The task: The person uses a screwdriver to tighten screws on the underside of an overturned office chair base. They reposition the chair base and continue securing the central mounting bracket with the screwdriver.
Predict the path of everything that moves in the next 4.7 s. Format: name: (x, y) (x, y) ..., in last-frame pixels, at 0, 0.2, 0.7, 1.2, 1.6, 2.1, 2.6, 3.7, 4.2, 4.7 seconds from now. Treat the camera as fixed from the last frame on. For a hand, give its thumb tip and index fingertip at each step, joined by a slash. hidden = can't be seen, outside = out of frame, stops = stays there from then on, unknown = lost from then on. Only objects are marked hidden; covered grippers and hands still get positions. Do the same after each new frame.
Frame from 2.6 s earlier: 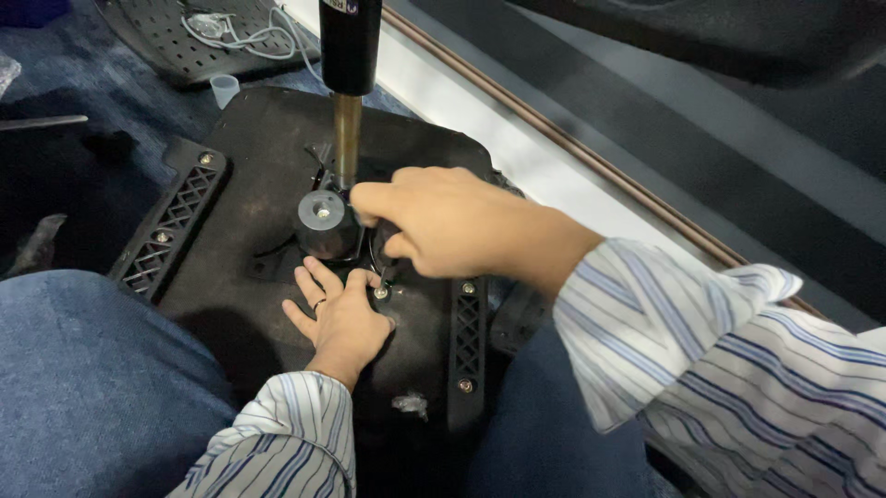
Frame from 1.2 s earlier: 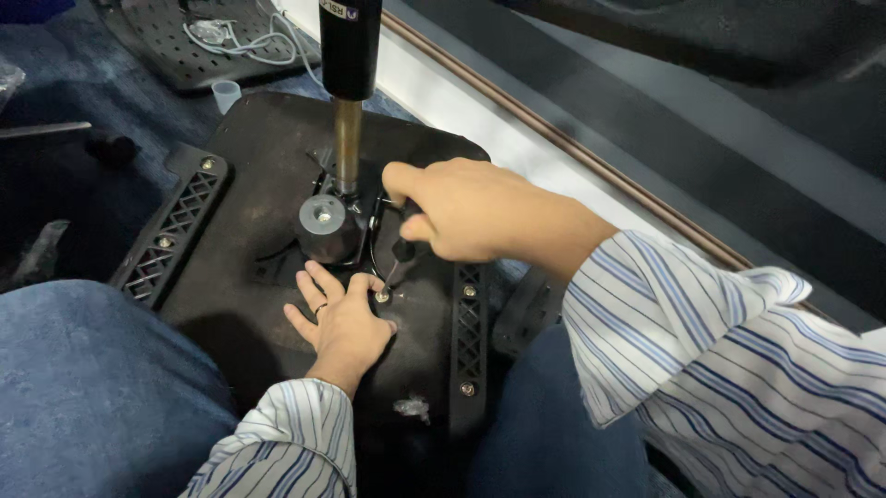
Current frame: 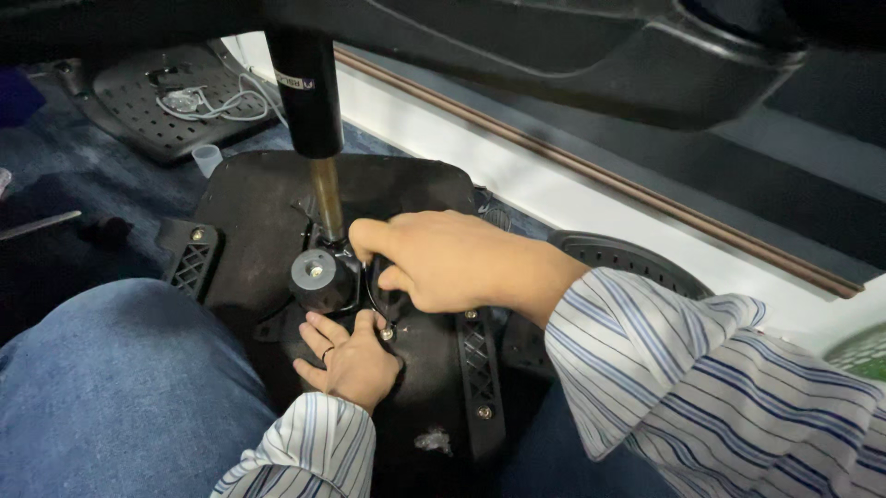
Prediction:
black-handled screwdriver: (392, 295) (388, 292) (373, 293) (373, 295) (379, 291) (379, 290) (377, 291) (399, 283) (409, 299) (406, 301)
left hand: (395, 361)/(382, 326) (396, 364)/(380, 328) (397, 370)/(379, 331) (379, 382)/(379, 328) (371, 380)/(377, 327) (372, 382)/(379, 331) (369, 383)/(380, 332) (368, 380)/(379, 332) (367, 375)/(380, 330) (369, 373)/(380, 329)
right hand: (378, 285)/(373, 256) (375, 275)/(374, 243) (381, 295)/(357, 271) (384, 292)/(370, 279) (366, 279)/(371, 253) (376, 274)/(377, 254) (371, 276)/(373, 251) (401, 267)/(408, 229) (409, 292)/(418, 254) (405, 288)/(421, 249)

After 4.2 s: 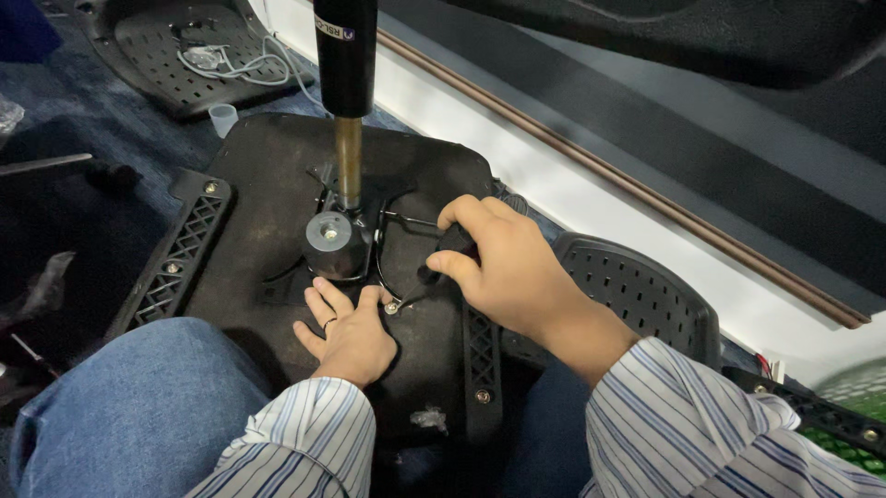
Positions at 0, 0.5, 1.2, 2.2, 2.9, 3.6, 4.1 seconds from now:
black-handled screwdriver: (432, 271) (429, 272) (409, 290) (388, 283) (430, 273) (425, 275) (420, 290)
right hand: (433, 263)/(446, 227) (430, 259)/(451, 222) (409, 274)/(435, 238) (383, 266)/(385, 228) (424, 258)/(455, 234) (421, 265)/(451, 242) (416, 275)/(429, 242)

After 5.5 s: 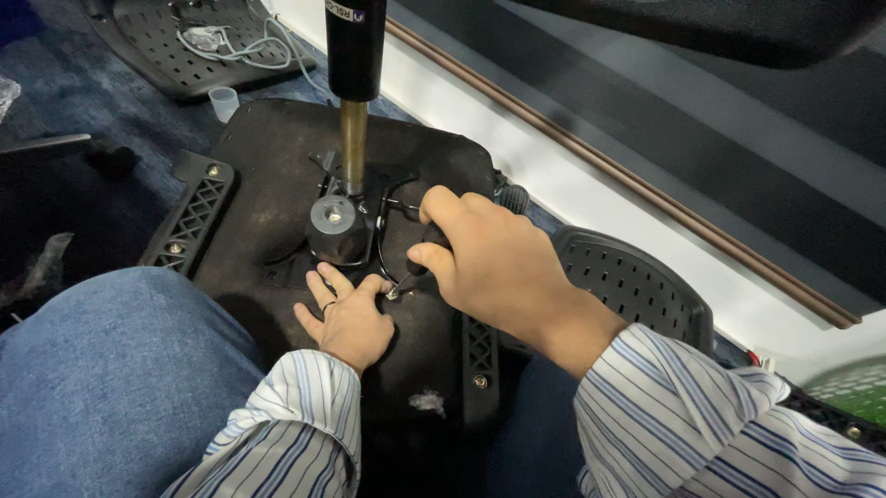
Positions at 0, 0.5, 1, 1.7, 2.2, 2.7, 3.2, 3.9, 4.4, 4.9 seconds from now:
black-handled screwdriver: (418, 266) (414, 266) (406, 269) (398, 254) (400, 252) (402, 256) (406, 252) stops
right hand: (414, 255)/(431, 222) (409, 256)/(427, 222) (408, 257)/(409, 227) (405, 250)/(387, 222) (394, 237)/(388, 216) (405, 241)/(393, 216) (407, 239)/(407, 218) (420, 243)/(409, 225) (407, 245)/(398, 220) (415, 240)/(411, 219)

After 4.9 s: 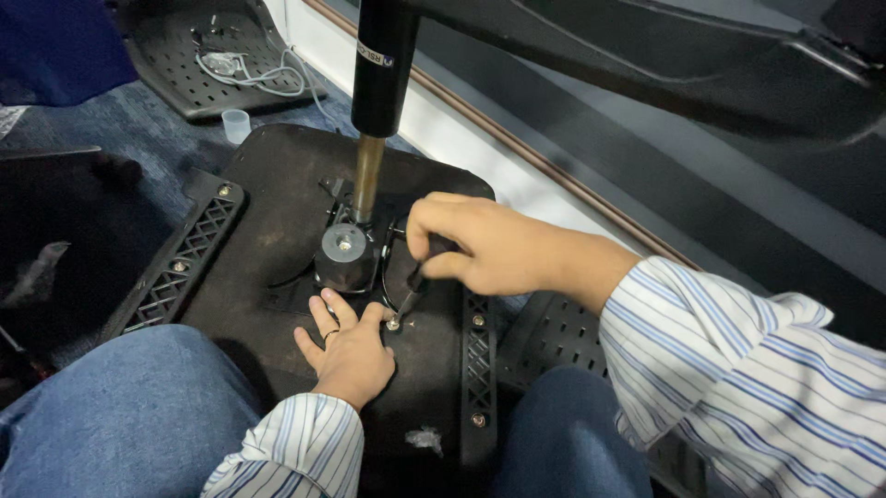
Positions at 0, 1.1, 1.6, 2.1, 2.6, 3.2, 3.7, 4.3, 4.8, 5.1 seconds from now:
black-handled screwdriver: (418, 278) (442, 268) (439, 276) (441, 276) (443, 273) (444, 273) (416, 287) (413, 276) (424, 272) (432, 268)
right hand: (428, 271)/(425, 250) (454, 248)/(456, 234) (445, 254)/(451, 237) (442, 239)/(461, 242) (443, 229)/(469, 238) (444, 228)/(470, 239) (416, 274)/(429, 242) (426, 271)/(409, 249) (427, 258)/(426, 233) (435, 238)/(460, 222)

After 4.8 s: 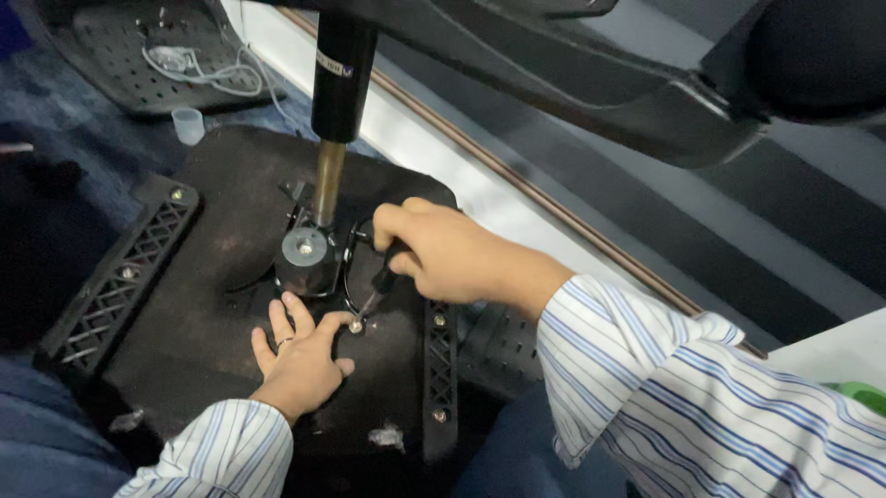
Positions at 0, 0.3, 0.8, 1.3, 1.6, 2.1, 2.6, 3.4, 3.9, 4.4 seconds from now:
black-handled screwdriver: (385, 278) (393, 274) (387, 280) (379, 278) (373, 274) (369, 294) (382, 278) (380, 283) (388, 278) (379, 284)
right hand: (388, 264)/(386, 240) (396, 246)/(420, 231) (391, 257)/(406, 232) (378, 248)/(403, 230) (386, 273)/(365, 239) (363, 276)/(367, 248) (377, 254)/(393, 231) (381, 266)/(391, 248) (395, 269)/(407, 240) (398, 279)/(394, 253)

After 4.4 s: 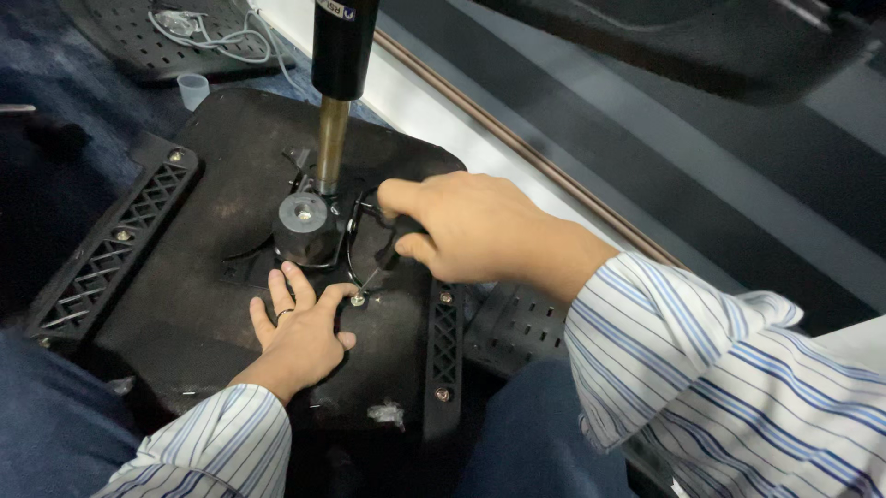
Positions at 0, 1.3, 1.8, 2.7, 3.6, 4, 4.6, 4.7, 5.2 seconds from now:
black-handled screwdriver: (388, 256) (462, 288) (447, 286) (439, 285) (431, 280) (396, 260) (363, 255) (360, 252) (369, 258)
left hand: (350, 342)/(355, 296) (363, 308)/(369, 292) (365, 301)/(358, 293) (362, 300)/(363, 295) (363, 304)/(364, 298) (358, 310)/(356, 295) stops
right hand: (409, 251)/(405, 222) (506, 289)/(501, 296) (469, 289)/(476, 279) (456, 287)/(467, 273) (447, 282)/(460, 268) (415, 255)/(420, 232) (366, 247)/(347, 229) (362, 243)/(349, 211) (366, 244)/(371, 211)

